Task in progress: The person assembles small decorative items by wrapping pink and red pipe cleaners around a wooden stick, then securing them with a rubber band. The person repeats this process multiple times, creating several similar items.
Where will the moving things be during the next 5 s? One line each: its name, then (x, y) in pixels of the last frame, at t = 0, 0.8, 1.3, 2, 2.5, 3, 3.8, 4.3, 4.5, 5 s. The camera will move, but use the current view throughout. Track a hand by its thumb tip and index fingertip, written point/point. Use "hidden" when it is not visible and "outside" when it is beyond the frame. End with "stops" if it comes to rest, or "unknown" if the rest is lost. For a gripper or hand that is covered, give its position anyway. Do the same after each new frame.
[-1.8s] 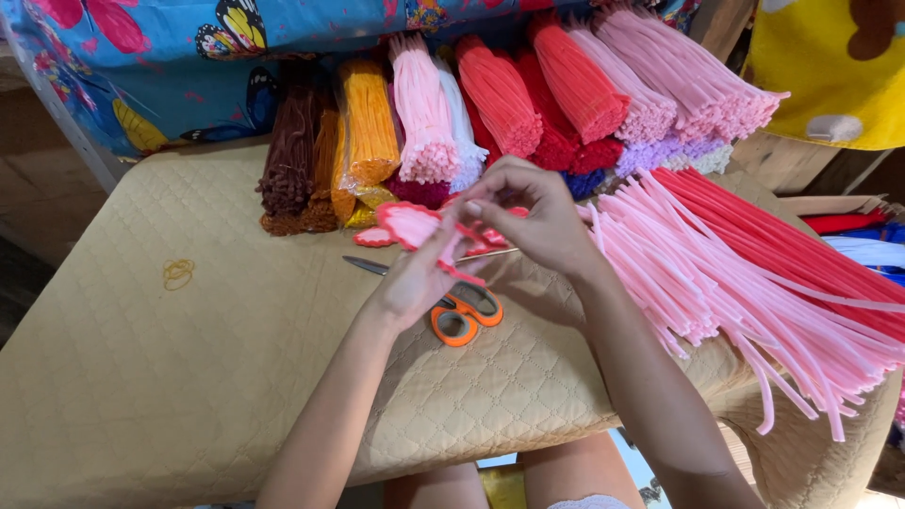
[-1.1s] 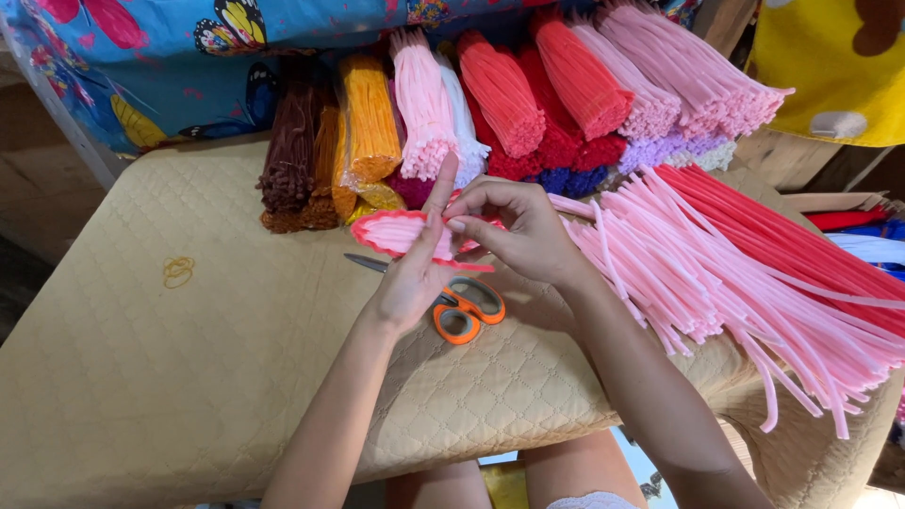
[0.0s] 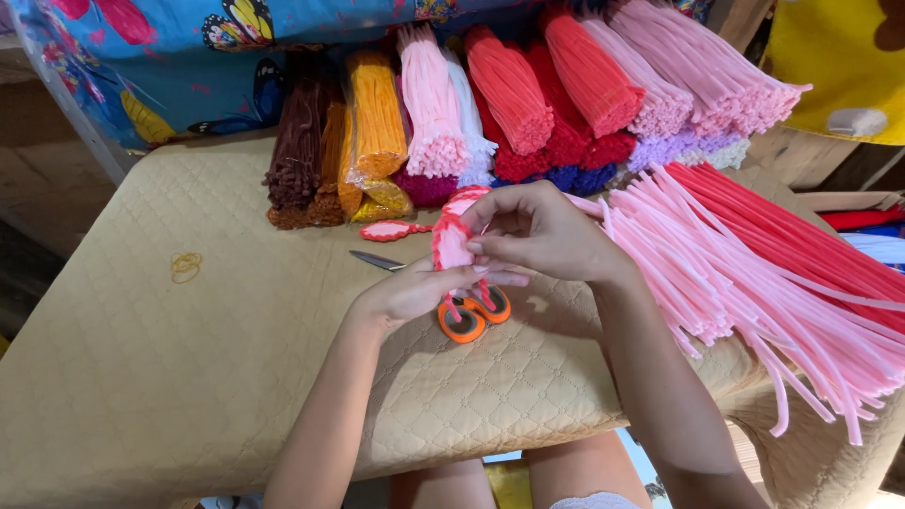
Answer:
pink pipe cleaner petal with red edge: (452, 246) (401, 224) (385, 219) (385, 219) (390, 219) (427, 257) (447, 300) (461, 304) (472, 308) (456, 261)
left hand: (496, 269)/(512, 259) (445, 207)/(463, 157) (410, 188)/(418, 145) (418, 194)/(425, 140) (426, 192)/(428, 137) (451, 247)/(451, 251) (463, 293)/(460, 304) (475, 298)/(474, 311) (486, 317)/(484, 326) (456, 254)/(439, 265)
right hand: (471, 251)/(464, 237) (454, 225)/(455, 203) (427, 253)/(424, 195) (432, 226)/(426, 211) (442, 218)/(439, 209) (465, 236)/(453, 229) (497, 270)/(487, 265) (530, 291)/(529, 291) (550, 291)/(539, 286) (486, 294)/(474, 288)

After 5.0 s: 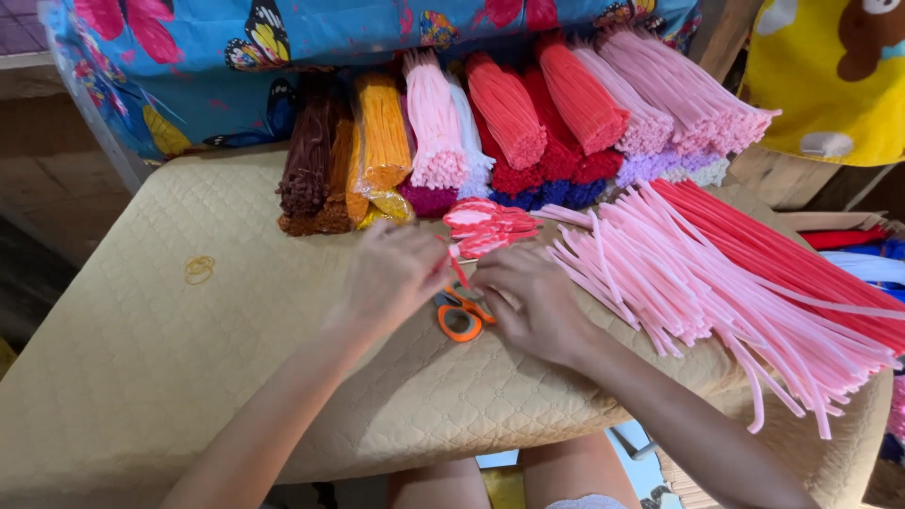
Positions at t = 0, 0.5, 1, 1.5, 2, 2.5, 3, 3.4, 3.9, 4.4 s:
pink pipe cleaner petal with red edge: (452, 263) (457, 264) (474, 312) (427, 317) (422, 297) (434, 206) (466, 203) (464, 212) (391, 209) (366, 251)
left hand: (453, 256)/(438, 267) (455, 267)/(443, 279) (471, 303)/(471, 306) (456, 284)/(456, 298) (454, 290)/(443, 301) (442, 208)/(422, 182) (464, 193)/(460, 193) (461, 192)/(459, 190) (353, 169)/(355, 163) (440, 197)/(444, 188)
right hand: (480, 294)/(469, 288) (475, 269)/(467, 264) (478, 290)/(467, 289) (472, 279)/(469, 274) (464, 282)/(460, 278) (471, 232)/(474, 222) (472, 225)/(478, 227) (471, 229)/(476, 237) (432, 215)/(430, 212) (589, 260)/(614, 261)

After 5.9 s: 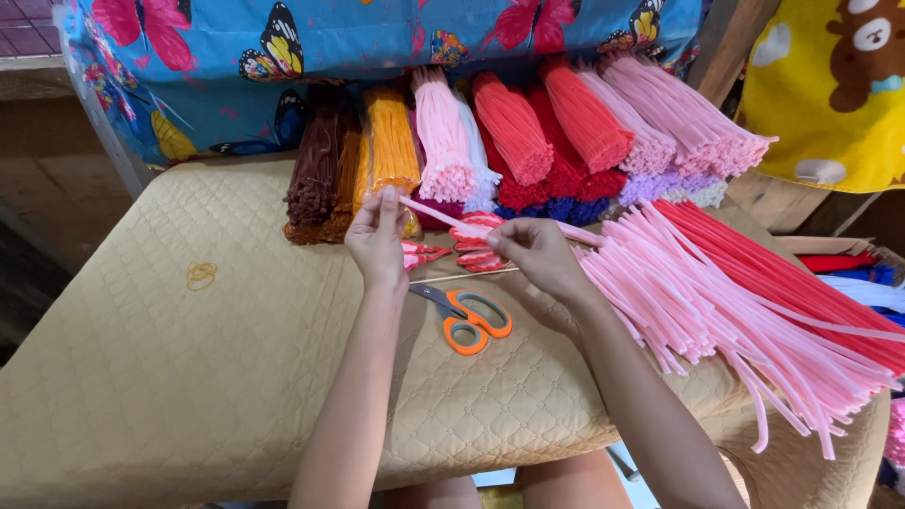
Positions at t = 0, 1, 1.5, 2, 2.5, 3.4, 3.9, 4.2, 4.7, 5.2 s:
pink pipe cleaner: (438, 215) (486, 238) (465, 215) (468, 221) (454, 234) (421, 232) (420, 234) (411, 230) (391, 228) (386, 225)
pink pipe cleaner: hidden hidden hidden hidden hidden (474, 248) (475, 237) (468, 238) (459, 230) (461, 216)
left hand: (393, 189)/(390, 187) (484, 218)/(482, 213) (446, 202)/(444, 199) (445, 202)/(446, 202) (431, 206)/(437, 206) (463, 217)/(457, 212) (459, 212)/(457, 213) (447, 211)/(444, 209) (422, 200)/(418, 196) (408, 195)/(409, 190)
right hand: (489, 241)/(487, 238) (494, 222)/(499, 203) (482, 233)/(487, 214) (487, 239)/(488, 231) (610, 272)/(621, 267) (488, 265)/(487, 256) (482, 261)/(485, 254) (478, 259)/(479, 253) (490, 255)/(487, 254) (513, 233)/(507, 227)

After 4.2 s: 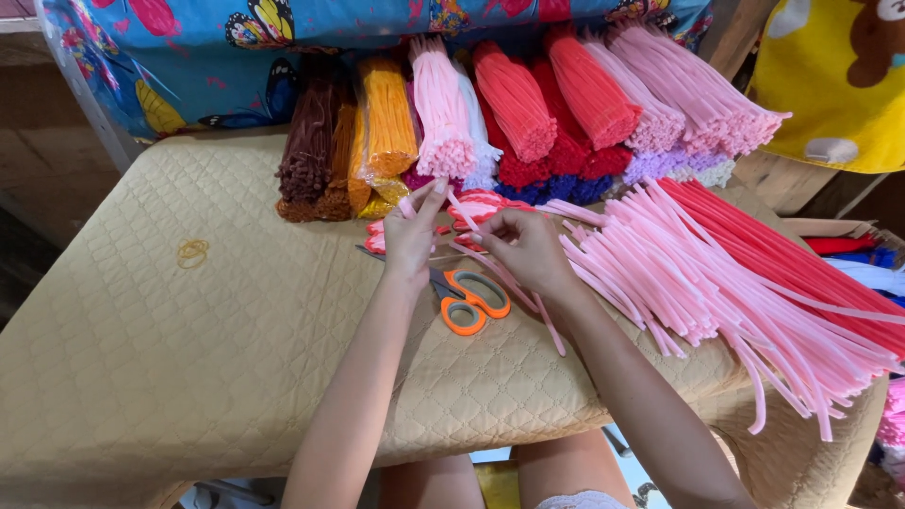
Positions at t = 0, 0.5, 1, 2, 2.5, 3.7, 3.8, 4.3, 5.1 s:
pink pipe cleaner: (407, 208) (387, 205) (381, 202) (420, 209) (407, 206) (435, 213) (438, 211) (416, 210) (380, 202)
pink pipe cleaner: (467, 216) (457, 208) (459, 194) (480, 209) (469, 201) (437, 215) (438, 214) (420, 214) (383, 205)
pink pipe cleaner: (492, 264) (492, 264) (492, 264) (492, 264) (492, 264) (465, 238) (457, 236) (463, 224) (433, 214)
left hand: (445, 188)/(441, 186) (419, 176)/(415, 172) (404, 171)/(405, 165) (461, 187)/(458, 182) (442, 182)/(443, 183) (473, 195)/(472, 202) (470, 192)/(473, 202) (453, 187)/(460, 190) (410, 171)/(408, 168)
right hand: (476, 238)/(478, 233) (489, 234)/(486, 233) (513, 212)/(507, 206) (481, 236)/(492, 196) (489, 221)/(489, 218) (480, 245)/(481, 239) (477, 244)/(480, 240) (485, 222)/(481, 223) (483, 238)/(480, 235)

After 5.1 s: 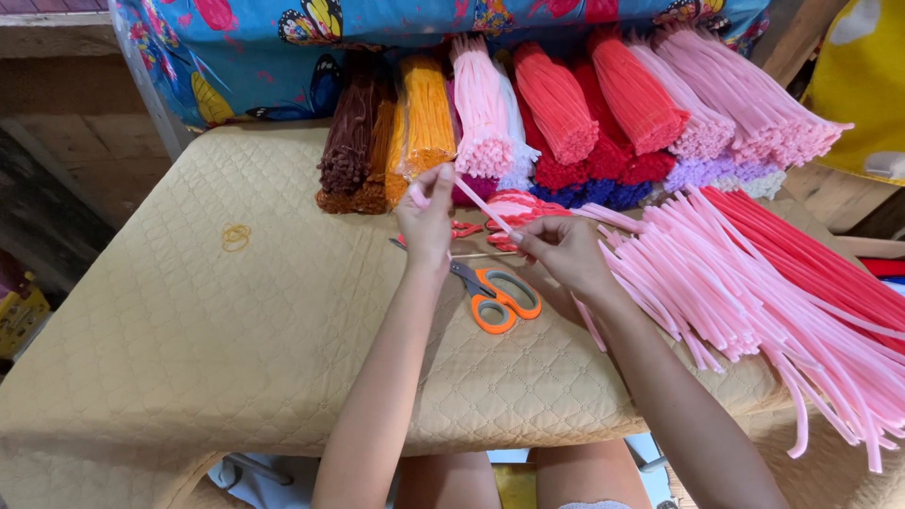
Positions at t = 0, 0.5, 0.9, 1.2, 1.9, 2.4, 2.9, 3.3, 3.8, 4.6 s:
pink pipe cleaner: (419, 197) (406, 192) (476, 215) (481, 219) (437, 201) (432, 202) (429, 198) (464, 209) (476, 214) (469, 231)
pink pipe cleaner: (421, 199) (409, 196) (474, 219) (481, 224) (440, 205) (435, 206) (432, 203) (466, 214) (476, 218) (473, 241)
pink pipe cleaner: (485, 208) (496, 193) (524, 254) (520, 263) (504, 201) (498, 199) (492, 202) (495, 186) (523, 185) (526, 190)
left hand: (450, 168)/(448, 164) (442, 165)/(440, 166) (523, 220)/(521, 211) (530, 225)/(528, 216) (479, 178)/(477, 175) (474, 182)/(472, 183) (470, 182)/(468, 181) (526, 201)/(518, 202) (528, 215)/(521, 207) (467, 174)/(483, 167)
right hand: (517, 237)/(514, 235) (553, 211)/(548, 204) (540, 216)/(556, 165) (530, 235)/(543, 184) (515, 225)/(520, 212) (519, 220)/(518, 210) (506, 226)/(501, 225) (516, 220)/(511, 216) (528, 212)/(525, 210) (527, 217)/(527, 216)

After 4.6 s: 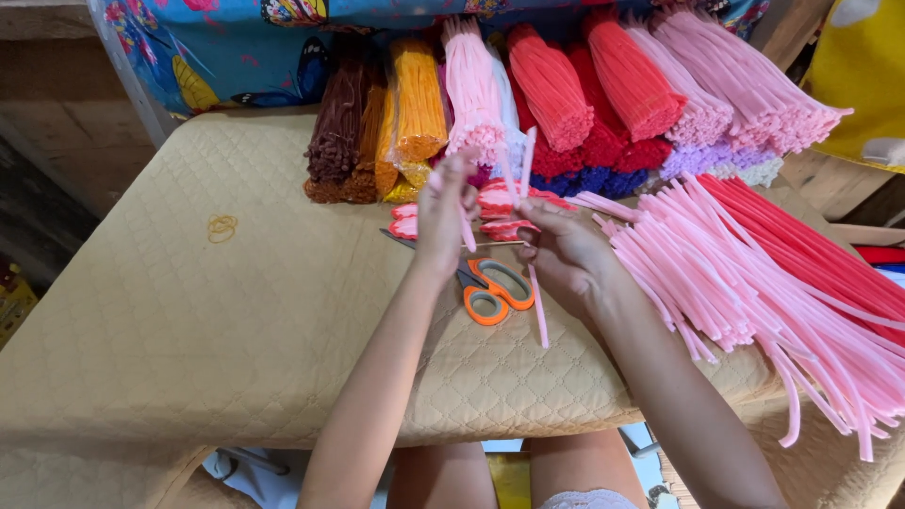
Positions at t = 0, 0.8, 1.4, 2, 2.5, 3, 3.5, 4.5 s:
pink pipe cleaner: (461, 219) (419, 181) (466, 179) (464, 179) (487, 173) (476, 165) (462, 159) (486, 172)
pink pipe cleaner: (465, 229) (420, 184) (452, 196) (451, 201) (466, 202) (481, 165) (467, 157) (471, 203)
pink pipe cleaner: (519, 177) (465, 210) (499, 175) (492, 175) (501, 172) (488, 165) (473, 155) (509, 167)
left hand: (458, 160)/(475, 153) (430, 154)/(457, 139) (507, 183)/(498, 181) (511, 181)/(501, 176) (519, 197)/(512, 192) (509, 179)/(504, 190) (494, 165)/(493, 175) (523, 189)/(515, 190)
right hand: (521, 204)/(520, 203) (480, 232)/(475, 236) (517, 199)/(514, 202) (503, 200)/(502, 200) (511, 205)/(509, 203) (502, 209)/(498, 209) (475, 235)/(470, 233) (512, 193)/(512, 194)

